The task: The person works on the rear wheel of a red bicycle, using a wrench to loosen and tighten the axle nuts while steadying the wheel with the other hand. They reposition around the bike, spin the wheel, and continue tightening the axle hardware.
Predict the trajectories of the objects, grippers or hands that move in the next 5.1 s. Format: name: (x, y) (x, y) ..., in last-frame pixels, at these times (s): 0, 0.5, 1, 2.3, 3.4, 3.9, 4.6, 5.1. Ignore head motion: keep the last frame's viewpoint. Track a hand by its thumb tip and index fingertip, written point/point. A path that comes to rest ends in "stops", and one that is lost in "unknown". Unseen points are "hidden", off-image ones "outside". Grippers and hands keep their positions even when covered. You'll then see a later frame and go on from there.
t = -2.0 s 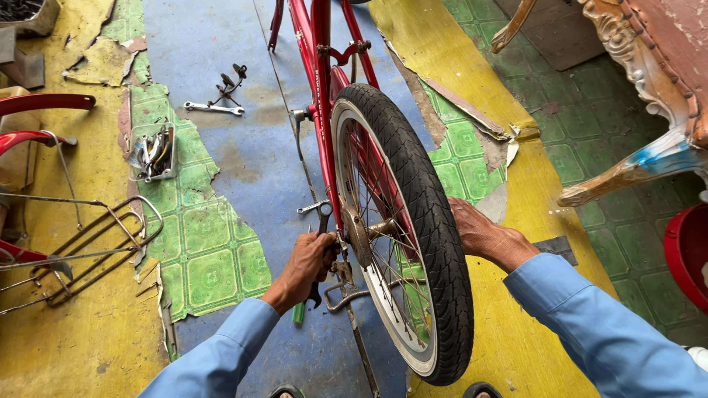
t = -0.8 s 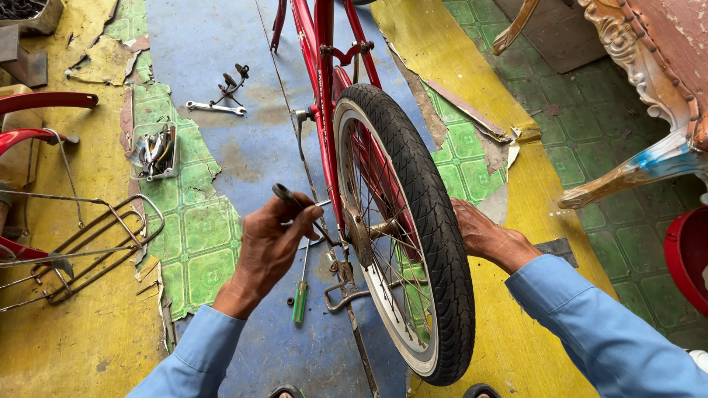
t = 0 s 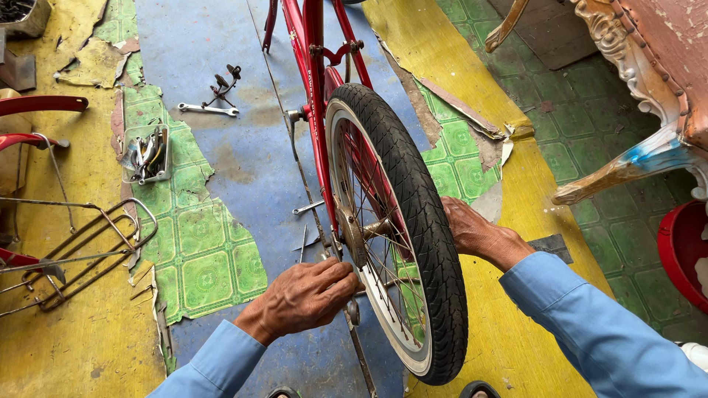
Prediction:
black ring wrench: (344, 281) (298, 202) (282, 226) (318, 243) (311, 245) (318, 250) stops
left hand: (352, 292)/(354, 280) (296, 183)/(299, 190) (300, 227)/(300, 226) (336, 234)/(333, 254) (332, 239)/(327, 240) (333, 241)/(323, 252) stops
right hand: (421, 235)/(416, 210) (427, 232)/(420, 203) (430, 229)/(420, 199) (436, 233)/(423, 202) stops

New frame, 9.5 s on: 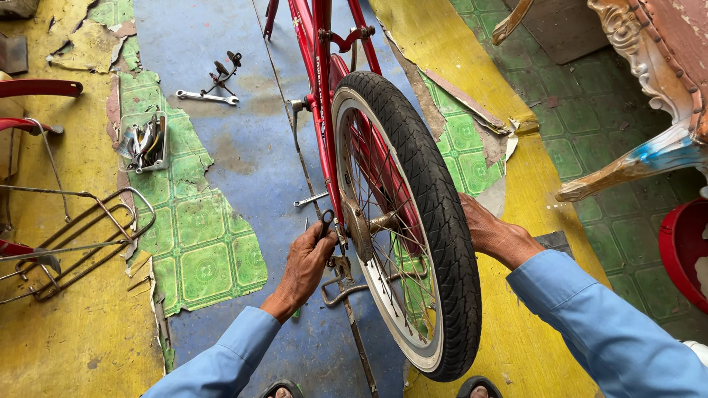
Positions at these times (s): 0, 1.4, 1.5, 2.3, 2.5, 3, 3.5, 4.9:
black ring wrench: (317, 249) (311, 246) (305, 240) (444, 77) (426, 100) (397, 109) (420, 118) (380, 152)
left hand: (331, 234)/(330, 247) (327, 227)/(332, 247) (320, 224)/(328, 241) (469, 2)/(491, 67) (451, 46)/(467, 89) (416, 75)/(436, 87) (441, 91)/(424, 45) (285, 159)/(276, 143)
right hand: (432, 230)/(424, 195) (432, 228)/(425, 196) (429, 230)/(422, 207) (458, 118)/(443, 117) (444, 155)/(433, 111) (395, 152)/(397, 125) (407, 130)/(408, 132) (374, 156)/(374, 160)

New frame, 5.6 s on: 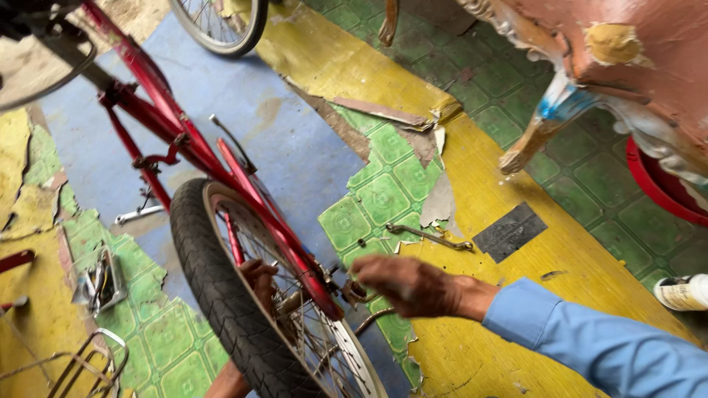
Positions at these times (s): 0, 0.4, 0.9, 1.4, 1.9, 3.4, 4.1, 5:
black ring wrench: (387, 285) (327, 220) (316, 240) (356, 226) (341, 256) (350, 261) (351, 261) (348, 254)
left hand: (265, 272)/(258, 263) (261, 275)/(261, 263) (272, 280)/(261, 262) (269, 293)/(273, 278) (243, 276)/(249, 266) (252, 284)/(257, 278) (249, 275)/(258, 271) (246, 267)/(250, 260)
right hand: (367, 287)/(359, 282) (319, 219)/(322, 222) (303, 250)/(311, 249) (339, 227)/(337, 231) (323, 270)/(332, 276) (330, 274)/(336, 279) (336, 276)/(329, 272) (329, 261)/(335, 273)

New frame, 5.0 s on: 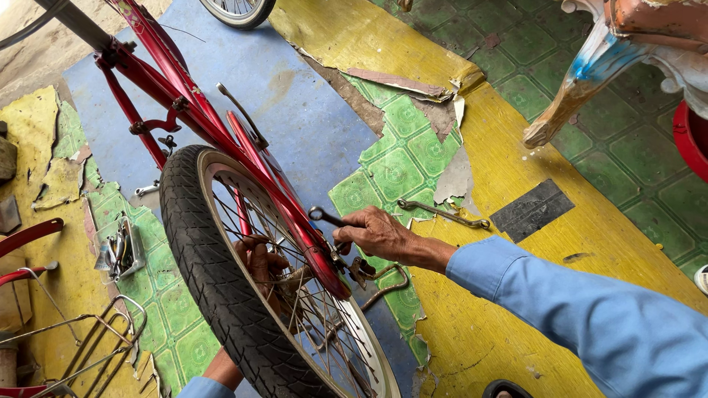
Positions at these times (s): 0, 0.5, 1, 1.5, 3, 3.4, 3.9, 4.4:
black ring wrench: (356, 229) (354, 226) (355, 215) (352, 227) (357, 217) (359, 213) (353, 230) (358, 215)
right hand: (337, 234)/(343, 247) (337, 229)/(341, 243) (333, 219)/(336, 231) (337, 221)/(340, 234) (336, 214)/(336, 225) (339, 209)/(336, 217) (336, 220)/(337, 230) (336, 213)/(333, 220)

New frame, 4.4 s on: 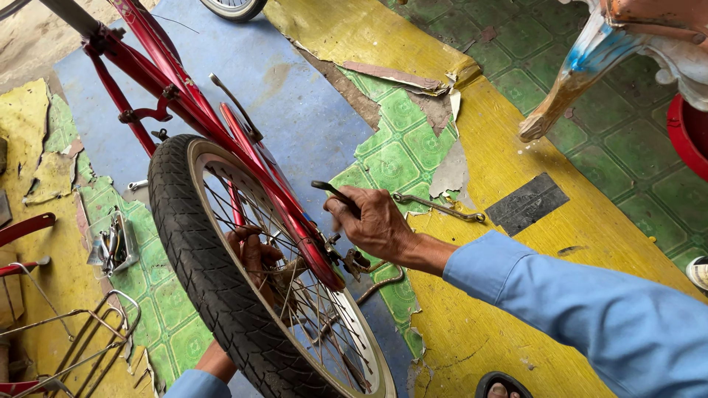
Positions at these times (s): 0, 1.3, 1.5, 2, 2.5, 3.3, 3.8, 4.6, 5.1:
black ring wrench: (353, 208) (354, 220) (351, 216) (354, 227) (366, 233) (360, 232) (363, 230) (359, 232) (356, 229)
right hand: (331, 205)/(328, 213) (333, 211)/(330, 217) (331, 212)/(328, 215) (333, 241)/(335, 238) (336, 237)/(351, 244) (336, 240)/(340, 244) (333, 238)/(335, 240) (333, 237)/(340, 245) (331, 241)/(331, 239)

